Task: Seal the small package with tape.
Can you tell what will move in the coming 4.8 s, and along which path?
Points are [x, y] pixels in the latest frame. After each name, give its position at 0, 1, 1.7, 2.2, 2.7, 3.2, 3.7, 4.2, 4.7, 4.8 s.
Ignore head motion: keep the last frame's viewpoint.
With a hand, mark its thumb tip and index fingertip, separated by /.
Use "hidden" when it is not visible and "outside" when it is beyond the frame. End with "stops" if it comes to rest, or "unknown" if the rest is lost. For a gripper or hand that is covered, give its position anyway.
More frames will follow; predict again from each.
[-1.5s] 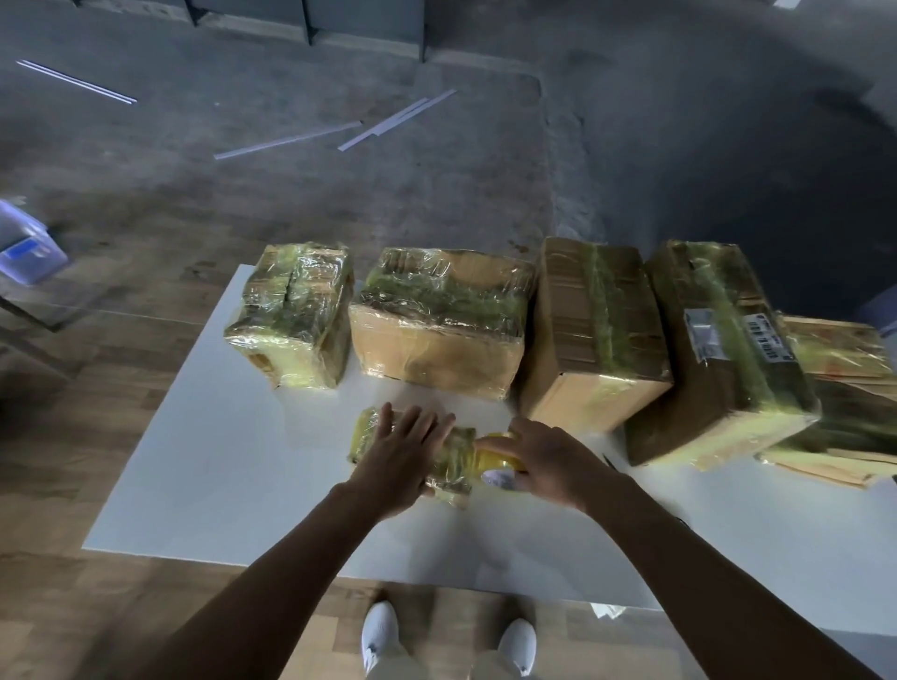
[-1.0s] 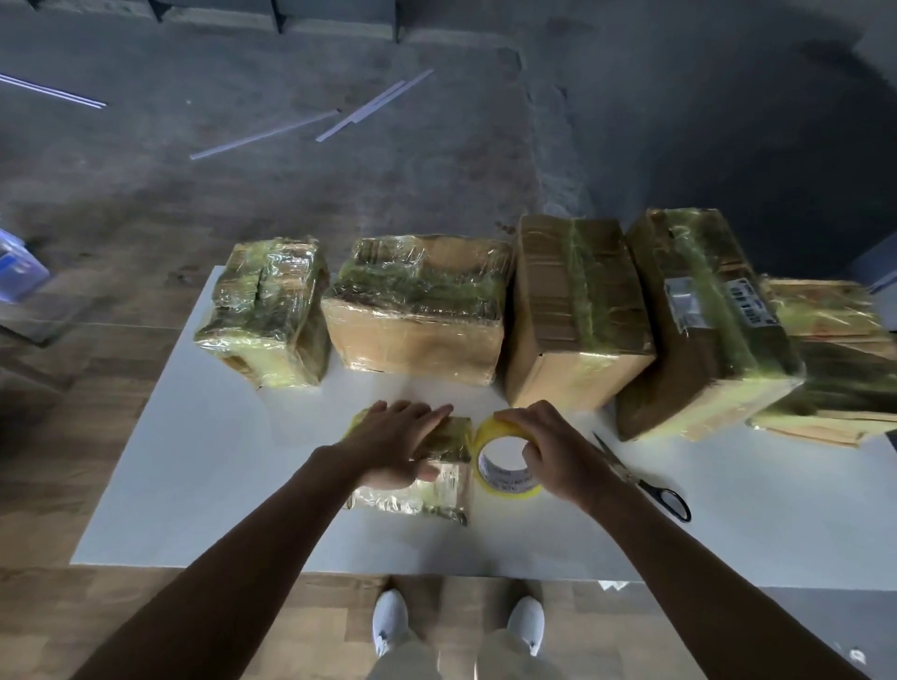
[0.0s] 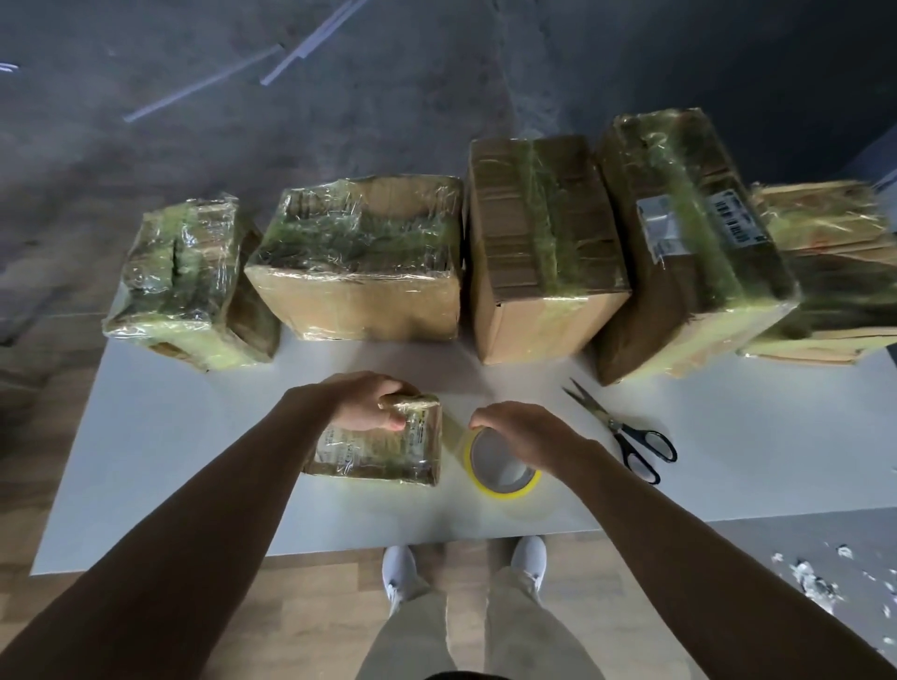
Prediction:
yellow tape roll: [500, 460] [506, 450] [506, 450] [499, 458] [506, 468] [510, 472] [512, 471] [514, 471] [519, 475] [520, 476]
black-handled scissors: [619, 429] [672, 432] [625, 446] [545, 447] [482, 460] [457, 471] [461, 459] [479, 448] [488, 447] [488, 447]
left hand: [405, 425]/[420, 396] [586, 429]/[589, 430] [527, 437]/[537, 435] [474, 473]/[477, 467] [470, 489]/[481, 489] [469, 499]/[477, 502] [469, 498]/[479, 497] [474, 489]/[490, 482] stops
right hand: [510, 434]/[475, 420] [630, 428]/[629, 412] [593, 460]/[585, 435] [536, 435]/[570, 426] [513, 448]/[543, 424] [493, 452]/[512, 433] [486, 442]/[505, 424] [517, 433]/[520, 421] [519, 443]/[522, 419] [518, 444]/[522, 421]

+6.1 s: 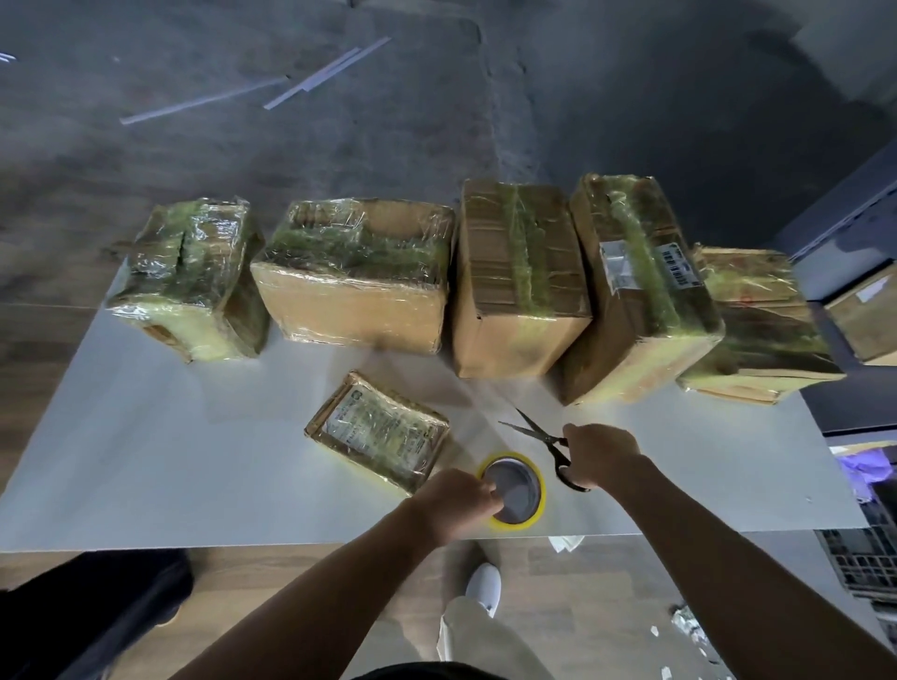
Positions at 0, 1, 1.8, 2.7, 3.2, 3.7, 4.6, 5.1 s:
small tape-wrapped package: [378, 432] [381, 435] [371, 425] [370, 400] [399, 395] [384, 371] [375, 333] [389, 311]
left hand: [453, 515]/[470, 514] [406, 490]/[423, 405] [346, 409]/[322, 377] [377, 401]/[370, 343] [376, 406]/[364, 360] [351, 394]/[333, 325] [322, 272]/[347, 267] [313, 224]/[350, 232]
right hand: [559, 460]/[570, 440] [448, 423]/[449, 403] [431, 415]/[432, 423] [367, 410]/[398, 327] [422, 385]/[418, 329] [432, 360]/[444, 301] [415, 302]/[406, 301] [443, 336]/[436, 301]

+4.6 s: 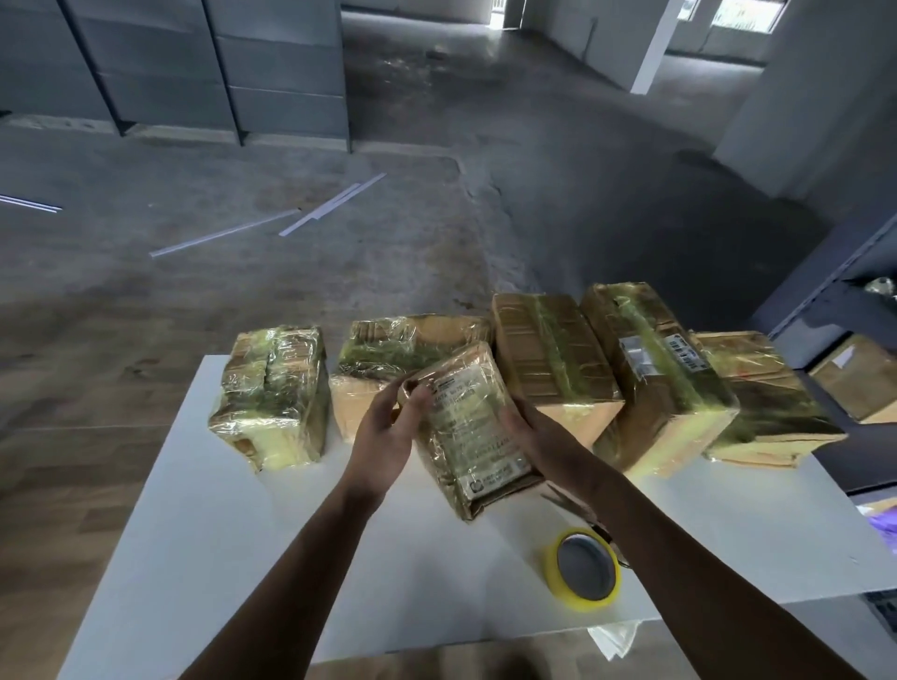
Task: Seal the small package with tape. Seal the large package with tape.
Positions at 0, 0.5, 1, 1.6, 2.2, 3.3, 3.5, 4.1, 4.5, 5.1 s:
small tape-wrapped package: [469, 429] [473, 410] [527, 344] [737, 322] [766, 364] stops
large cardboard box with barcode labels: [657, 374] [657, 374] [657, 374] [657, 374] [657, 374] [657, 372] [655, 370] [706, 297] [728, 249] [588, 297]
left hand: [430, 384]/[444, 377] [413, 347]/[432, 348] [536, 355]/[520, 339] [782, 332]/[759, 331] [784, 373]/[794, 369] [644, 316]/[629, 316] [677, 346]/[653, 335] [722, 301]/[664, 281] [741, 266]/[694, 251] [495, 185]/[431, 156]
right hand: [496, 401]/[477, 400] [524, 427]/[510, 398] [589, 352]/[570, 350] [818, 332]/[792, 349] [826, 358]/[812, 373] [673, 336]/[672, 330] [661, 346]/[668, 340] [763, 286]/[748, 275] [784, 217]/[781, 222] [655, 201]/[644, 228]

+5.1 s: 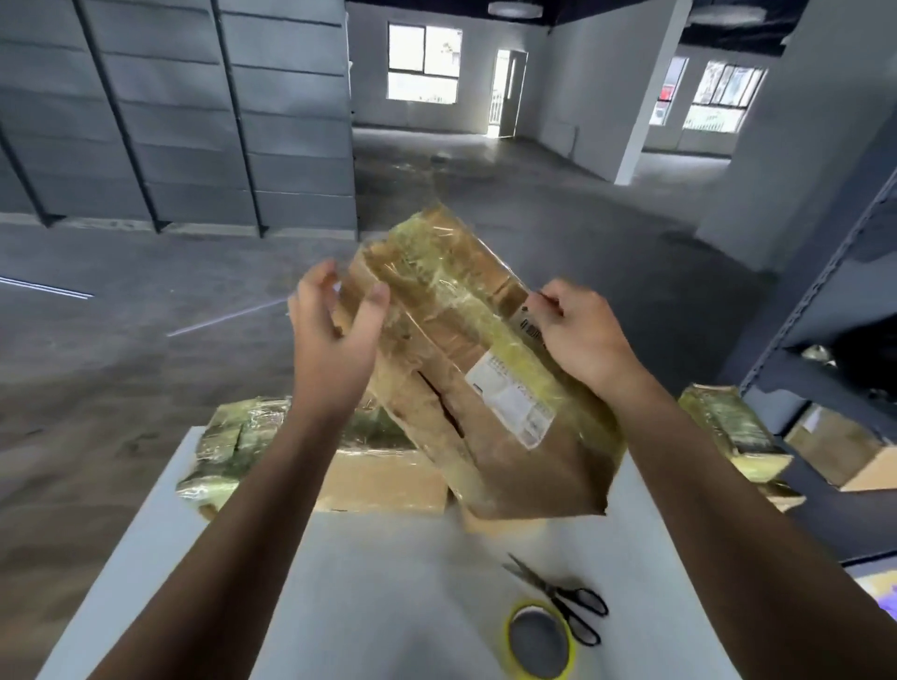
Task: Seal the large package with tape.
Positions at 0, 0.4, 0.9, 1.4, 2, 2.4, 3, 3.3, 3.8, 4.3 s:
large cardboard box with barcode labels: [481, 367] [441, 485] [401, 555] [399, 549] [401, 549] [399, 547] [399, 544] [392, 543] [386, 552] [386, 552]
left hand: [381, 286]/[348, 263] [311, 424]/[303, 402] [395, 557]/[391, 517] [408, 573]/[391, 510] [402, 581]/[383, 535] [398, 579]/[376, 534] [391, 561]/[402, 540] [413, 561]/[424, 537] [556, 663]/[565, 650] outside/[547, 668]
right hand: [532, 291]/[531, 311] [437, 398]/[445, 419] [383, 485]/[390, 497] [412, 517]/[376, 474] [420, 518]/[399, 504] [411, 523]/[394, 514] [420, 503]/[386, 477] [429, 480]/[416, 468] [532, 527]/[520, 523] [558, 637]/[574, 632]

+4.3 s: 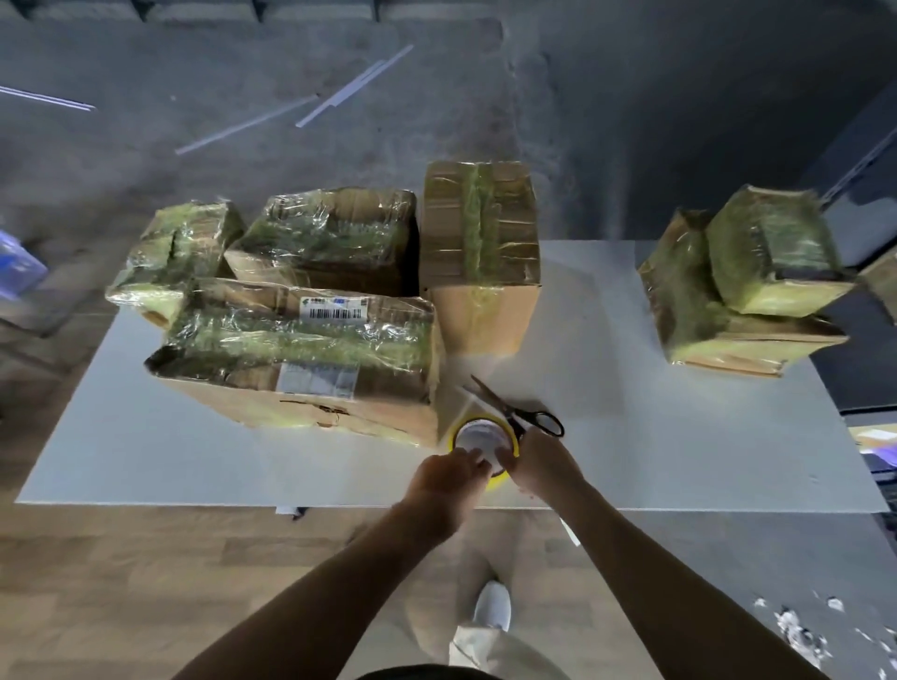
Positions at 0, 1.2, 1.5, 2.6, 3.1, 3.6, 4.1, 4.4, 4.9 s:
yellow tape roll: [484, 449] [531, 332] [506, 308] [342, 262] [329, 269] [323, 293] [301, 313] [303, 320] [321, 332]
left hand: [478, 489]/[481, 474] [495, 344]/[524, 339] [462, 291]/[458, 295] [180, 267]/[156, 268] [173, 271]/[200, 271] [155, 284]/[138, 286] [151, 295]/[160, 307] [123, 290]/[117, 303] [158, 318]/[158, 333]
right hand: [501, 450]/[522, 447] [552, 336]/[568, 307] [532, 309]/[553, 268] [283, 245]/[286, 196] [276, 260]/[270, 202] [272, 294]/[245, 235] [187, 302]/[135, 257] [170, 309]/[161, 279] [195, 311]/[175, 299]

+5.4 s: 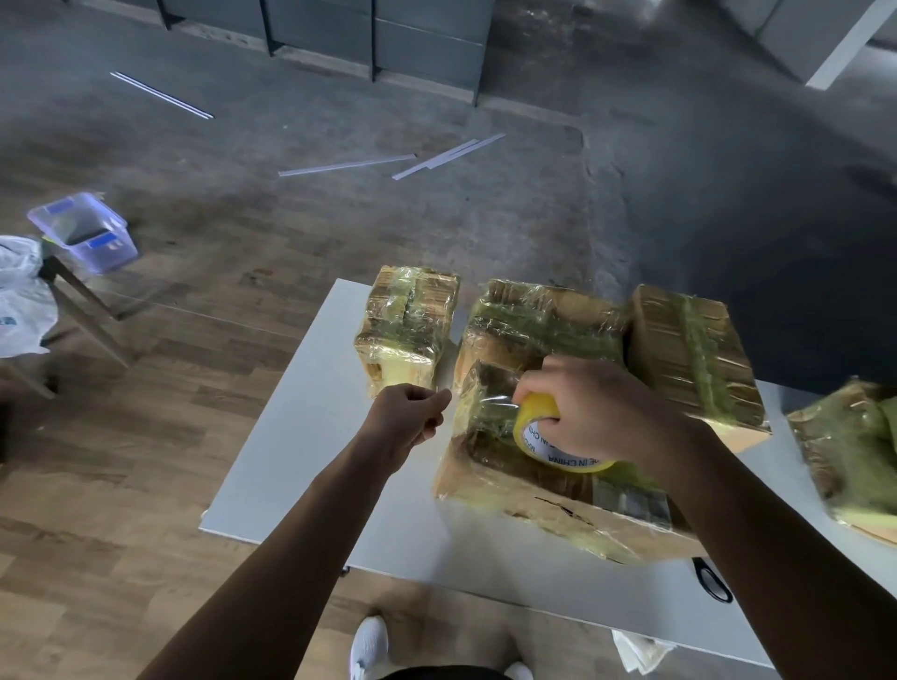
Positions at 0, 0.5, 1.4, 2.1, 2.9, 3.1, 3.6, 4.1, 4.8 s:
yellow tape roll: [561, 433] [559, 435] [559, 433] [593, 445] [626, 460] [628, 457] [633, 445] [674, 457] [676, 463]
large cardboard box with barcode labels: [562, 470] [562, 470] [562, 470] [586, 474] [594, 485] [588, 482] [588, 481] [587, 472] [587, 468]
left hand: [448, 391]/[441, 405] [459, 406]/[458, 421] [490, 393]/[468, 389] [504, 400]/[464, 386] [552, 495]/[550, 370] [533, 498]/[538, 367] [532, 492]/[534, 420] [527, 486]/[539, 423] [551, 489]/[567, 428]
right hand: [535, 411]/[508, 395] [535, 417]/[508, 400] [536, 416]/[507, 379] [574, 417]/[534, 389] [598, 440]/[571, 411] [608, 436]/[580, 407] [633, 450]/[618, 397] [649, 439]/[617, 395] [675, 454]/[641, 410]

